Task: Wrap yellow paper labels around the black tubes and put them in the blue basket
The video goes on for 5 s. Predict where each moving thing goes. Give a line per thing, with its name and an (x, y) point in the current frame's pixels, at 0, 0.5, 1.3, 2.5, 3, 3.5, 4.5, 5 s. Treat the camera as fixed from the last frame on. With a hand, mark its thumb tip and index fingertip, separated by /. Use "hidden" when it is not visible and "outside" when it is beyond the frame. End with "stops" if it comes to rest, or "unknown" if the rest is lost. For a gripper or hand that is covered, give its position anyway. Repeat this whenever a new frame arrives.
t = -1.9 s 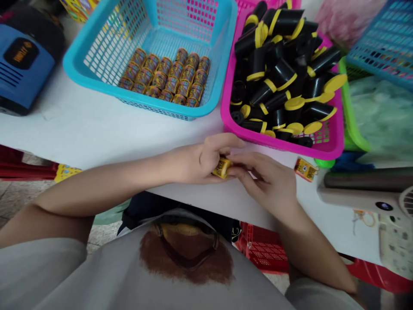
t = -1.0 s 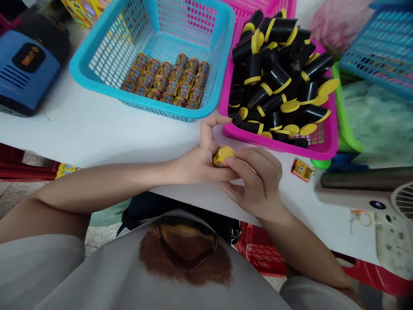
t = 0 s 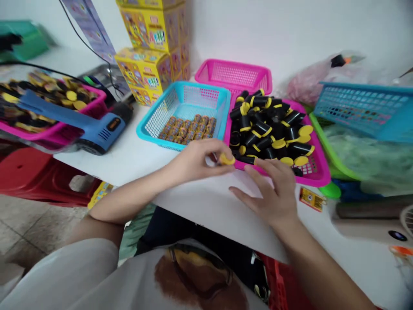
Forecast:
stack of yellow printed labels: (312, 199) (312, 199) (312, 199) (223, 190) (212, 174) (212, 162) (217, 158) (217, 158)
black tube with yellow cap: hidden hidden hidden hidden hidden (253, 150) (268, 164) (251, 179)
yellow printed label sleeve: hidden hidden hidden hidden hidden hidden (231, 173) (233, 181)
left hand: (233, 165)/(229, 158) (201, 113)/(195, 114) (110, 147)/(113, 141) (174, 168)/(177, 162) (196, 179)/(209, 176) (205, 171)/(220, 167) (231, 168)/(225, 181) (233, 187)/(241, 178)
right hand: (238, 181)/(246, 164) (271, 156)/(269, 150) (268, 158)/(265, 166) (228, 197)/(222, 191) (248, 157)/(250, 147) (254, 153)/(252, 150) (272, 174)/(274, 158) (254, 185)/(255, 169)

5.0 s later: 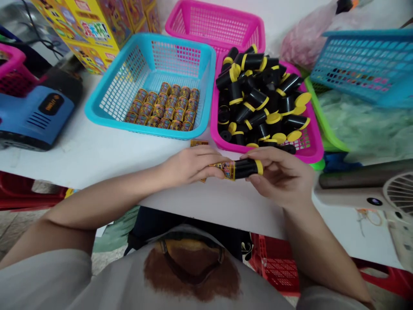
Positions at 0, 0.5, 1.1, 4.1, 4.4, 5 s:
black tube with yellow cap: (246, 168) (224, 163) (220, 170) hidden hidden hidden
yellow printed label sleeve: (223, 170) (216, 165) (217, 175) hidden hidden hidden
black tube with yellow cap: hidden hidden hidden (281, 124) (299, 123) (242, 161)
yellow printed label sleeve: hidden hidden hidden (193, 176) (221, 167) (221, 165)
left hand: (224, 179)/(232, 164) (229, 177)/(221, 137) (238, 185)/(225, 159) (186, 181)/(192, 184) (227, 173)/(216, 171) (219, 165)/(237, 150)
right hand: (249, 175)/(250, 156) (224, 175)/(230, 164) (219, 184)/(217, 170) (275, 127)/(280, 116) (294, 132)/(314, 105) (248, 161)/(244, 145)

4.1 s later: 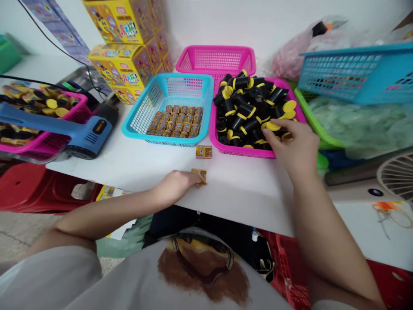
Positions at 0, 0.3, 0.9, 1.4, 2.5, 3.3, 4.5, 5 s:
black tube with yellow cap: (272, 127) (277, 124) (234, 155) (230, 158) (217, 162) (208, 176) hidden hidden
yellow printed label sleeve: (199, 176) (219, 162) (220, 162) (218, 161) (214, 166) (205, 179) hidden hidden
left hand: (194, 180)/(199, 184) (223, 167)/(216, 167) (218, 162)/(232, 149) (223, 169)/(234, 149) (230, 177)/(224, 153) (219, 197)/(229, 165) (176, 91)/(170, 94) (203, 216)/(202, 190)
right hand: (267, 130)/(270, 121) (275, 131)/(287, 109) (237, 155)/(234, 144) (232, 164)/(232, 148) (215, 175)/(210, 156) (216, 193)/(203, 184) (258, 134)/(265, 127) (264, 133)/(268, 120)

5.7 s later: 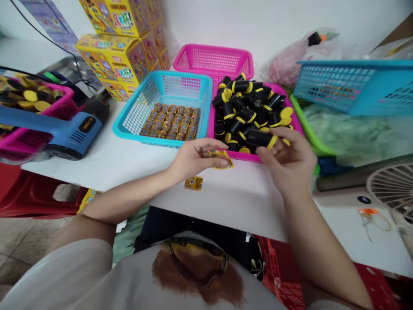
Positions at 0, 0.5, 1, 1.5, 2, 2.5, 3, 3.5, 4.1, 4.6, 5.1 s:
black tube with yellow cap: (261, 139) (248, 165) (234, 166) (224, 165) (218, 170) (214, 181) (219, 169) (198, 78) (198, 92) (197, 105) (197, 105)
yellow printed label sleeve: (222, 159) (227, 173) (222, 170) (219, 167) (215, 174) (211, 184) (215, 174) (198, 82) (197, 94) (197, 105) (197, 105)
black tube with yellow cap: hidden hidden hidden hidden hidden hidden hidden hidden hidden (287, 133) (259, 145)
yellow printed label sleeve: (194, 183) (194, 183) (194, 183) (194, 183) (194, 183) (194, 183) (194, 183) (194, 183) (194, 183) (189, 199) (214, 154)
left hand: (230, 162)/(226, 151) (221, 169)/(229, 171) (228, 173)/(235, 158) (229, 179)/(222, 128) (229, 186)/(223, 160) (227, 204)/(226, 168) (233, 183)/(224, 161) (202, 91)/(201, 84) (208, 81)/(207, 72) (184, 222)/(196, 210) (229, 163)/(228, 152)
right hand: (258, 148)/(270, 132) (252, 169)/(250, 150) (236, 171)/(236, 156) (227, 174)/(228, 168) (214, 184)/(213, 165) (220, 198)/(210, 184) (219, 185)/(216, 172) (270, 141)/(272, 136) (273, 140)/(274, 136) (277, 136)/(279, 124) (254, 152)/(266, 137)

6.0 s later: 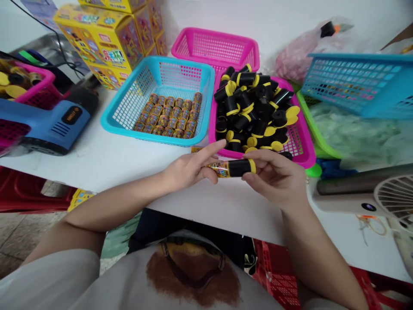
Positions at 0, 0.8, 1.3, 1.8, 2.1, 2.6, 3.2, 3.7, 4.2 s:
black tube with yellow cap: (240, 168) (224, 160) (217, 168) (215, 172) (212, 181) (201, 103) hidden hidden (189, 94)
yellow printed label sleeve: (219, 170) (218, 164) (214, 173) (212, 176) (209, 184) (196, 105) hidden hidden (189, 94)
left hand: (220, 183)/(229, 142) (231, 178)/(214, 127) (227, 183)/(224, 150) (230, 189)/(227, 149) (229, 200)/(235, 163) (211, 117)/(204, 105) (199, 94)/(194, 91) (211, 107)/(210, 109) (196, 164)/(209, 159)
right hand: (241, 175)/(245, 156) (216, 183)/(223, 164) (214, 183)/(214, 168) (217, 189)/(210, 181) (218, 200)/(210, 185) (255, 141)/(253, 135) (241, 148)/(247, 153) (269, 134)/(268, 130) (262, 137)/(263, 132)

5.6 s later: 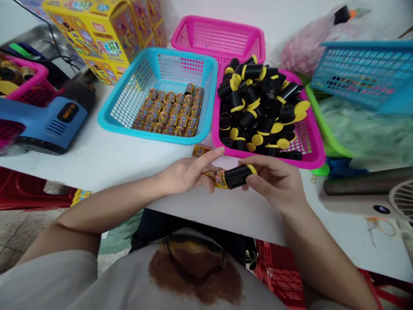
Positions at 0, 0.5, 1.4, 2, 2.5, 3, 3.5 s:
black tube with yellow cap: (239, 176) (235, 172) (237, 172) (223, 176) (224, 172) (215, 184) (213, 181)
yellow printed label sleeve: (217, 178) (215, 171) (217, 174) (214, 177) (221, 180) (213, 189) (209, 185)
left hand: (214, 194)/(218, 151) (214, 189)/(208, 130) (214, 191)/(205, 130) (225, 192)/(214, 129) (230, 187)/(215, 136) (233, 206)/(227, 180) (232, 199)/(216, 164)
right hand: (243, 178)/(240, 163) (235, 181)/(241, 162) (239, 177)/(242, 164) (221, 184)/(226, 165) (217, 198)/(225, 165) (210, 200)/(213, 183) (217, 194)/(208, 195)

